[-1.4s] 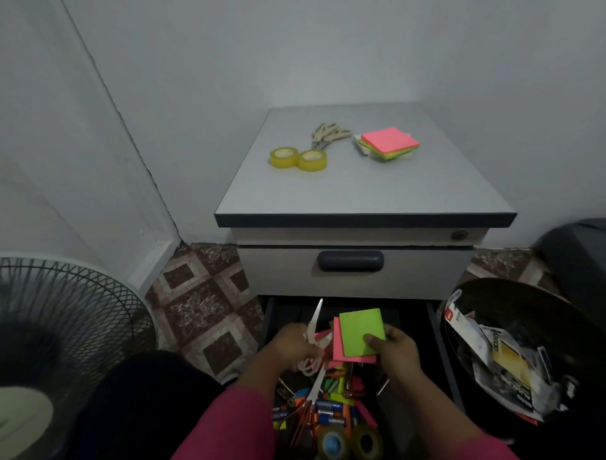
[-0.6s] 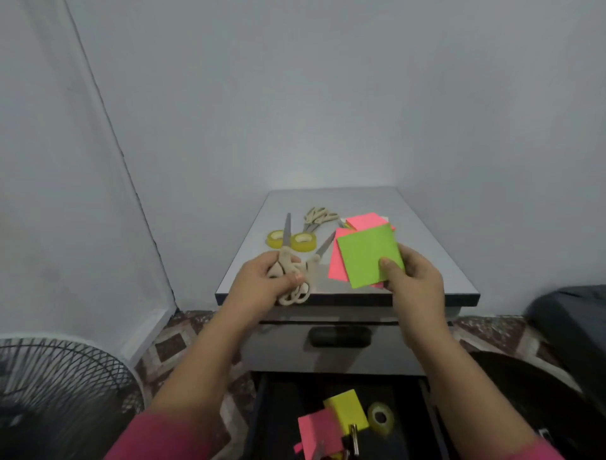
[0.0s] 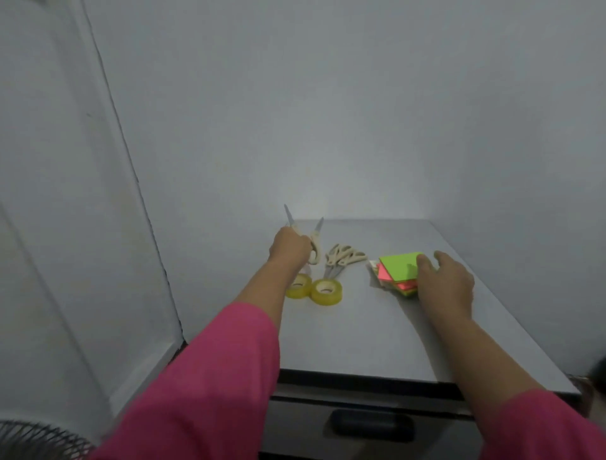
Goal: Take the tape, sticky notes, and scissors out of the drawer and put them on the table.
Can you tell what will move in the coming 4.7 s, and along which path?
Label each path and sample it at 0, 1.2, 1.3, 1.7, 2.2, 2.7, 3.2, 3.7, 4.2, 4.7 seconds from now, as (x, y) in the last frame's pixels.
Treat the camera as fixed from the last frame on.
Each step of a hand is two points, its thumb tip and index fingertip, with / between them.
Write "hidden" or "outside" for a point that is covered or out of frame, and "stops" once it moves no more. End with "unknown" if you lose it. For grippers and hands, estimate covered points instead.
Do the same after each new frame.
beige-handled scissors bunch: (311, 243) (317, 264) stops
left hand: (302, 240)/(297, 238) (306, 257)/(306, 265) (307, 254)/(306, 259) (324, 258)/(328, 244) (343, 433)/(342, 428) outside outside outside outside outside
right hand: (423, 255)/(435, 252) (423, 254)/(431, 253) (423, 254)/(431, 252) (404, 266)/(404, 261) (386, 454)/(378, 429) outside outside outside outside outside

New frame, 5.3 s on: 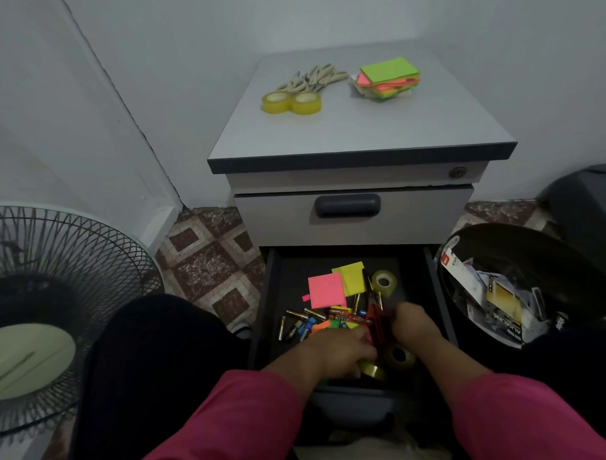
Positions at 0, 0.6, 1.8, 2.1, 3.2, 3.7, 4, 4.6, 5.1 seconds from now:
red-handled scissors: (375, 315) (372, 311) (360, 276) (365, 191) (319, 83) (326, 84) stops
yellow tape roll: (343, 363) (349, 357) (313, 266) (282, 145) (266, 86) (284, 106) (299, 128) (296, 138) (297, 142)
yellow tape roll: (372, 370) hidden (326, 268) (304, 143) (302, 116) stops
left hand: (357, 365)/(372, 350) (346, 354)/(339, 355) (311, 263)/(316, 257) (286, 159)/(289, 146) (266, 96)/(271, 109) (276, 101)/(277, 103) (295, 116)/(297, 111) (294, 116)/(295, 114) (295, 110)/(293, 107)
right hand: (394, 320)/(390, 320) (369, 328)/(382, 310) (366, 299)/(370, 280) (363, 221)/(370, 193) (330, 64)/(339, 79) (365, 107)/(357, 117) (367, 109)/(360, 121) stops

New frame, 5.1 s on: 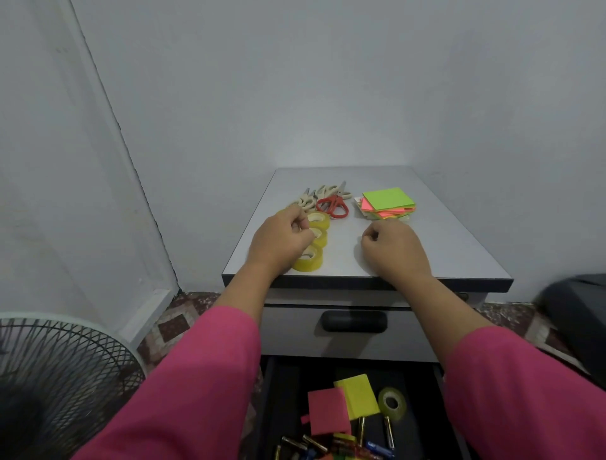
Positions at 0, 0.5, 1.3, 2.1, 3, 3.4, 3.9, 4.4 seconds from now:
yellow tape roll: (392, 403) (392, 403) (392, 403) (394, 405) (323, 443) (317, 434) hidden hidden
left hand: (308, 234)/(306, 232) (330, 298)/(331, 299) (312, 459)/(309, 412) (311, 446)/(308, 423) (308, 451)/(305, 444) (309, 432)/(306, 413) (331, 438)/(319, 432) (326, 443)/(325, 421)
right hand: (373, 235)/(368, 242) (374, 308)/(368, 305) outside/(398, 426) (409, 439)/(392, 400) outside/(391, 459) (360, 426)/(364, 418) (332, 418)/(371, 367) (372, 397)/(381, 387)

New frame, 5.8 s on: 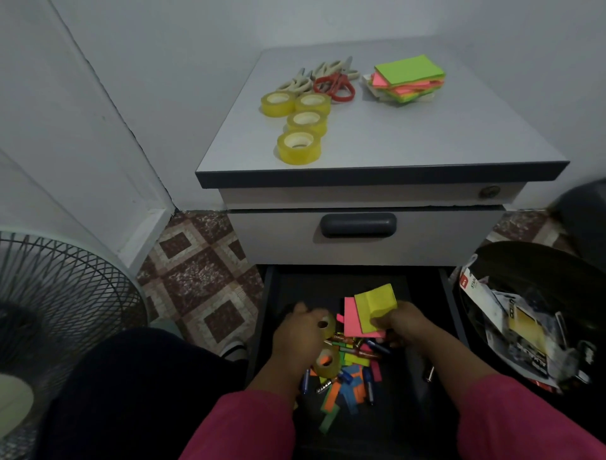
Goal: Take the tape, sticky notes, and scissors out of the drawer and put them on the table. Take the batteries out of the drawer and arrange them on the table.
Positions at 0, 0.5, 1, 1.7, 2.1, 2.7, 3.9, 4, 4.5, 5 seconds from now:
yellow tape roll: (325, 324) (326, 321) (327, 318) (337, 256) (252, 109) (276, 121) hidden hidden (264, 121) (264, 121)
yellow tape roll: (327, 361) (332, 362) (333, 370) (349, 291) (262, 101) (290, 66) (307, 102) (300, 106) stops
yellow sticky note pad: (376, 307) (387, 307) (391, 311) (398, 253) (435, 147) (430, 26) (402, 53) stops
pink sticky note pad: (356, 320) (368, 321) (370, 324) (364, 268) (377, 164) (388, 43) (384, 69) (404, 67) stops
left hand: (316, 326)/(330, 312) (319, 338)/(333, 310) (325, 355)/(336, 340) (341, 275)/(336, 273) (254, 107)/(248, 104) (285, 67)/(284, 70) (283, 62)/(288, 82) (286, 62)/(292, 74) (333, 214)/(327, 201) (321, 422)/(304, 386)
right hand: (373, 325)/(375, 319) (387, 318)/(389, 316) (390, 322)/(391, 319) (402, 271)/(407, 269) (438, 173)/(452, 175) (425, 42)/(422, 35) (394, 94)/(403, 59) (389, 100)/(398, 67) (405, 263)/(394, 256) (398, 411)/(398, 388)

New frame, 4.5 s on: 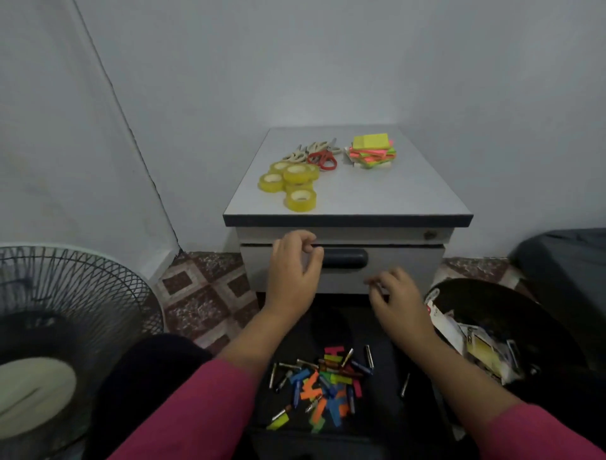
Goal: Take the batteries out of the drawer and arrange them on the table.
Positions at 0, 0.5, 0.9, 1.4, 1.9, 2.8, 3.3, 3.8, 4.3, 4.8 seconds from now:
gold and black batteries: (279, 377) (279, 377) (279, 377) (279, 377) (286, 368) (297, 353) (305, 338) (317, 199) (337, 179) (333, 174)
blue battery: hidden hidden hidden hidden hidden hidden hidden (368, 192) (356, 179) (356, 173)
gold and white battery: (405, 385) (405, 385) (405, 385) (405, 385) hidden hidden hidden (365, 218) (363, 194) (355, 187)
left hand: (319, 246)/(315, 237) (308, 430)/(294, 403) (321, 419)/(307, 396) (333, 418)/(317, 400) (294, 384)/(293, 363) (297, 366)/(299, 355) (309, 347)/(305, 340) (321, 209)/(319, 197) (343, 190)/(333, 185) (328, 205)/(334, 200)
right hand: (373, 286)/(365, 281) (376, 423)/(377, 406) (362, 429)/(366, 419) (354, 409)/(352, 406) (384, 388)/(380, 363) (352, 391)/(350, 381) (355, 389)/(359, 388) (361, 204)/(369, 193) (361, 170)/(360, 177) (356, 192)/(355, 196)

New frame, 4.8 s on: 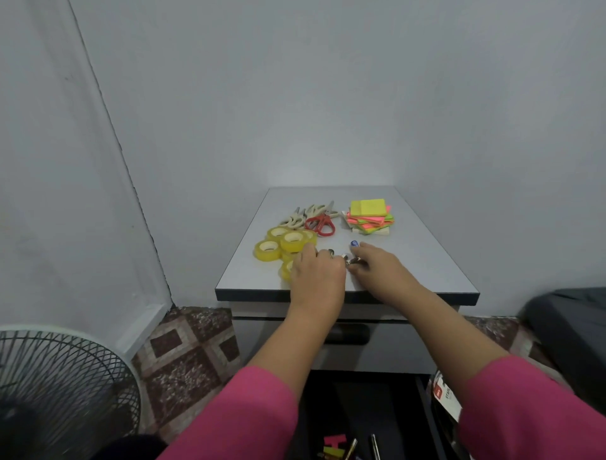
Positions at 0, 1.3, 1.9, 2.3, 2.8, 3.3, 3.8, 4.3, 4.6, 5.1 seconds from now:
yellow tape roll: (287, 271) (287, 271) (287, 271) (287, 271) (287, 271) (287, 271) (287, 271) (283, 264) (275, 256) hidden
gold and black batteries: (330, 253) (323, 239) (326, 238) (326, 240) (321, 237) (320, 236) (318, 239) stops
blue battery: (354, 245) (338, 237) (338, 237) (340, 241) (336, 238) (334, 239) stops
gold and white battery: (353, 261) hidden (339, 246) (334, 243) (329, 239) (328, 238) stops
left hand: (326, 278)/(332, 273) (327, 266)/(326, 271) (351, 263)/(340, 270) (349, 259)/(341, 254) (343, 257)/(331, 247) (343, 257)/(328, 251) (326, 250)/(334, 244) (289, 272)/(281, 252) (289, 273)/(292, 255) (294, 274)/(289, 255)
right hand: (354, 263)/(353, 266) (342, 251)/(347, 253) (352, 248)/(338, 234) (352, 253)/(341, 242) (348, 251)/(334, 240) (345, 248)/(330, 240) (342, 246)/(335, 241) (346, 247)/(333, 239) (346, 247)/(329, 236) (351, 247)/(341, 238)

